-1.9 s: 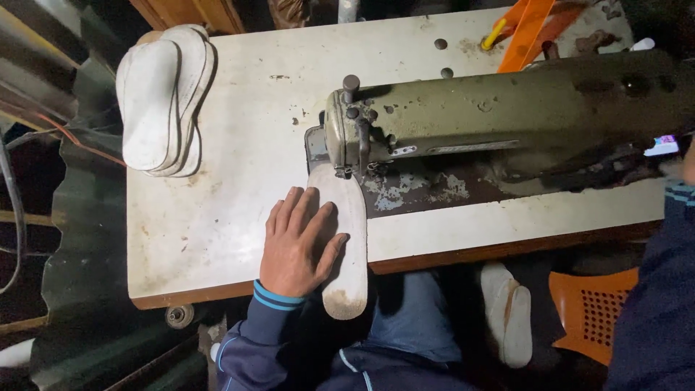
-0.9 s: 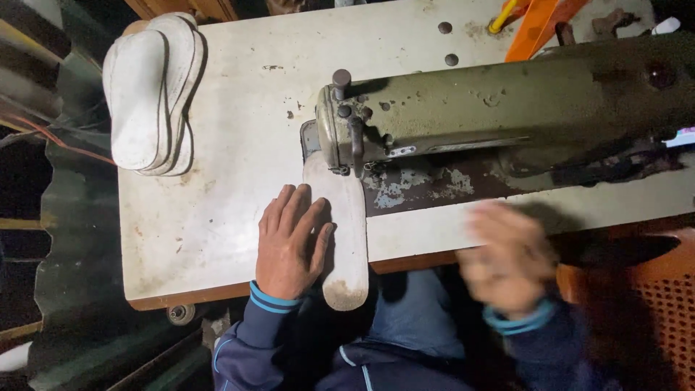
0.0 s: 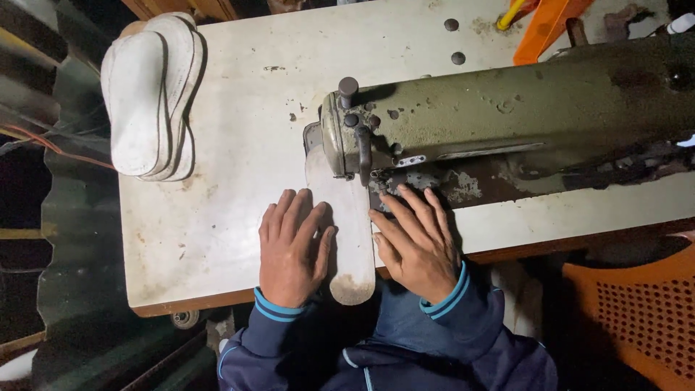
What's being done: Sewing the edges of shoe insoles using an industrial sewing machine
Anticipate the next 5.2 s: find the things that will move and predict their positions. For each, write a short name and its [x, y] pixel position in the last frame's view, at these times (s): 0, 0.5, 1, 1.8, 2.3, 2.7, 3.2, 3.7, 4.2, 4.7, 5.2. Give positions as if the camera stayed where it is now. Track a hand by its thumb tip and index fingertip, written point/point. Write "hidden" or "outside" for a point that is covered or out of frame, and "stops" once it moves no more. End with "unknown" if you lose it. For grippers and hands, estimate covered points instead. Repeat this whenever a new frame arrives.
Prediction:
white shoe insole with stained heel: [345, 223] [341, 215] [339, 202] [339, 197] [337, 190] [335, 184] [334, 175] [334, 165] [335, 152] [327, 138] [317, 129]
left hand: [332, 231]/[326, 207] [337, 234]/[327, 208] [350, 280]/[334, 233] [345, 278]/[333, 238] [344, 270]/[330, 234] [346, 260]/[332, 226] [349, 248]/[336, 217] [347, 237]/[336, 207] [345, 227]/[332, 195] [293, 192]/[300, 156] [301, 149]/[303, 116]
right hand: [377, 234]/[370, 213] [374, 234]/[367, 210] [379, 232]/[366, 203] [380, 234]/[367, 204] [379, 236]/[366, 205] [377, 238]/[367, 207] [377, 238]/[368, 207] [378, 238]/[369, 206] [379, 236]/[370, 205] [380, 230]/[368, 198] [378, 227]/[367, 191]

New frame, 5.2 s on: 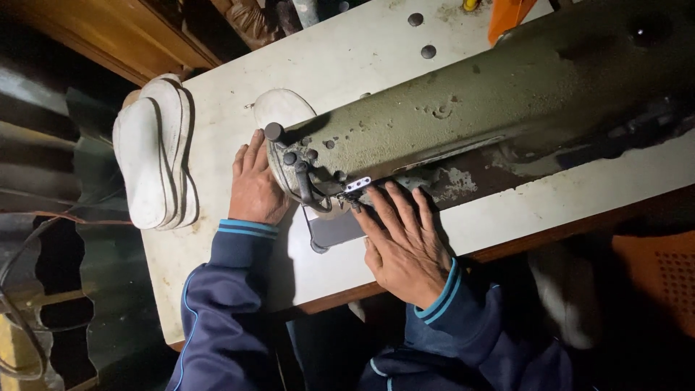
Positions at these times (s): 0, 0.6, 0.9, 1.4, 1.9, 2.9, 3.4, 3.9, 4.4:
white shoe insole with stained heel: [303, 152] [276, 178] [267, 210] [292, 254] [335, 261] [333, 246] [331, 233] [328, 221] [322, 209]
left hand: [291, 175]/[287, 143] [288, 195]/[266, 173] [289, 233]/[262, 217] [324, 297]/[296, 272] [376, 334]/[349, 294] [363, 313]/[347, 280] [356, 302]/[342, 271] [350, 291]/[336, 262] [343, 279]/[329, 251]

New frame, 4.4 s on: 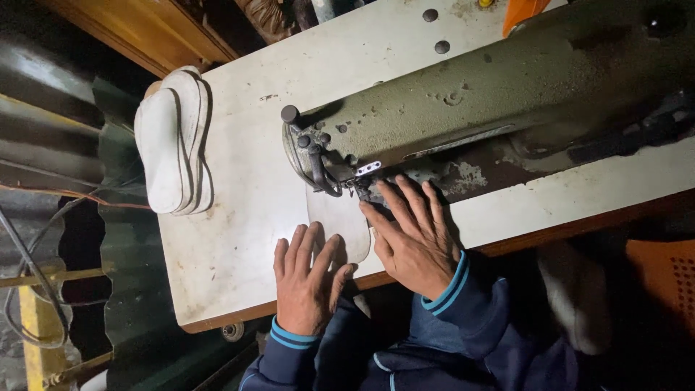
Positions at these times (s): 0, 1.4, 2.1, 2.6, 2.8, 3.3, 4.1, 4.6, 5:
white shoe insole with stained heel: [332, 197] [322, 163] [317, 152] [305, 160] [296, 171] [291, 209] [318, 229] [339, 228] [338, 226]
left hand: [350, 266]/[337, 238] [337, 238]/[321, 196] [335, 224]/[317, 187] [338, 221]/[314, 186] [338, 223]/[309, 190] [341, 241]/[320, 213] [359, 261]/[337, 228] [369, 271]/[349, 240] [361, 298]/[343, 266]

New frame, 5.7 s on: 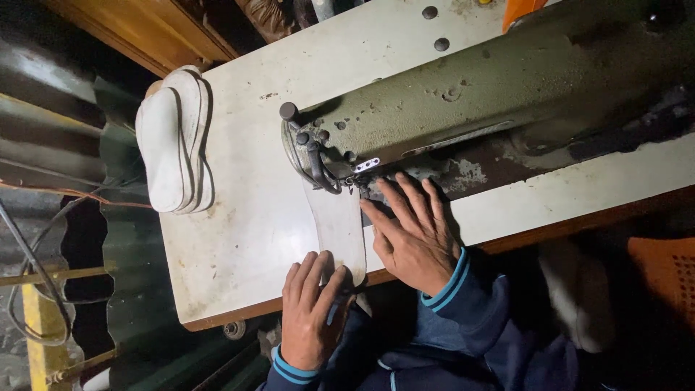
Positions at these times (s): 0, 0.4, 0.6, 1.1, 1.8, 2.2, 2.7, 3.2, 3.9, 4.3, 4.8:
white shoe insole with stained heel: [338, 217] [338, 211] [338, 207] [336, 199] [332, 185] [329, 175] [324, 163] [319, 152] [313, 149] [310, 150] [305, 151]
left hand: [351, 295]/[344, 266] [351, 291]/[344, 262] [350, 284]/[345, 260] [355, 271]/[348, 251] [352, 251]/[336, 222] [349, 243]/[334, 212] [346, 235]/[323, 197] [337, 224]/[317, 186] [336, 216]/[318, 167] stops

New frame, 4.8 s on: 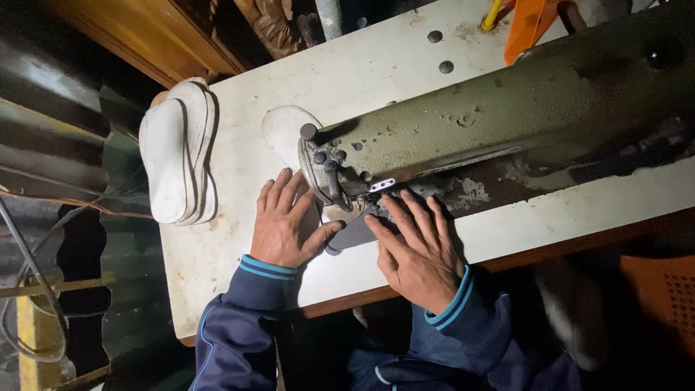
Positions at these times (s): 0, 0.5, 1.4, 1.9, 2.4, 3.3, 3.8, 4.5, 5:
white shoe insole with stained heel: [313, 165] [298, 178] [297, 231] [342, 257] [360, 259] [364, 258] [361, 250] [357, 240] [351, 233]
left hand: [340, 228]/[320, 185] [337, 228]/[316, 194] [328, 252]/[308, 222] [355, 304]/[333, 277] [385, 320]/[365, 289] [390, 326]/[365, 283] [386, 322]/[363, 284] [385, 310]/[360, 281] [381, 302]/[357, 273]
right hand: [383, 243]/[366, 219] [384, 245]/[366, 220] [384, 245]/[366, 220] [386, 242]/[369, 218] [389, 241]/[375, 220] [397, 244]/[381, 226] stops

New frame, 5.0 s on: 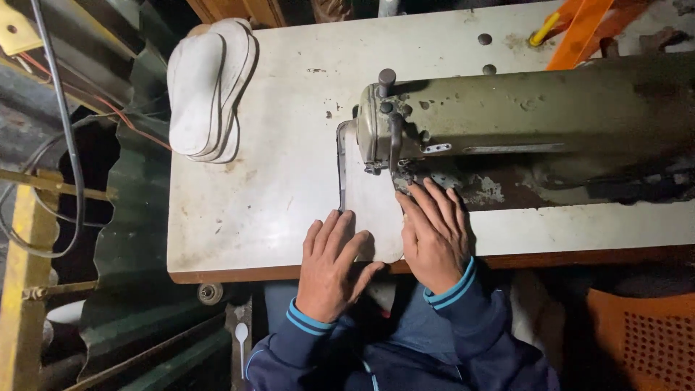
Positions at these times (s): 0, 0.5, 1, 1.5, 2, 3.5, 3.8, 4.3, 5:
white shoe insole with stained heel: [371, 194] [371, 189] [372, 182] [370, 172] [370, 162] [364, 131] [344, 135] [322, 189] [374, 223]
left hand: [385, 265]/[368, 234] [388, 261]/[366, 226] [389, 249]/[364, 216] [381, 240]/[362, 206] [376, 230]/[357, 191] [353, 139]/[359, 115] [344, 147]/[339, 122] [334, 217]/[311, 196] [388, 289]/[373, 259]

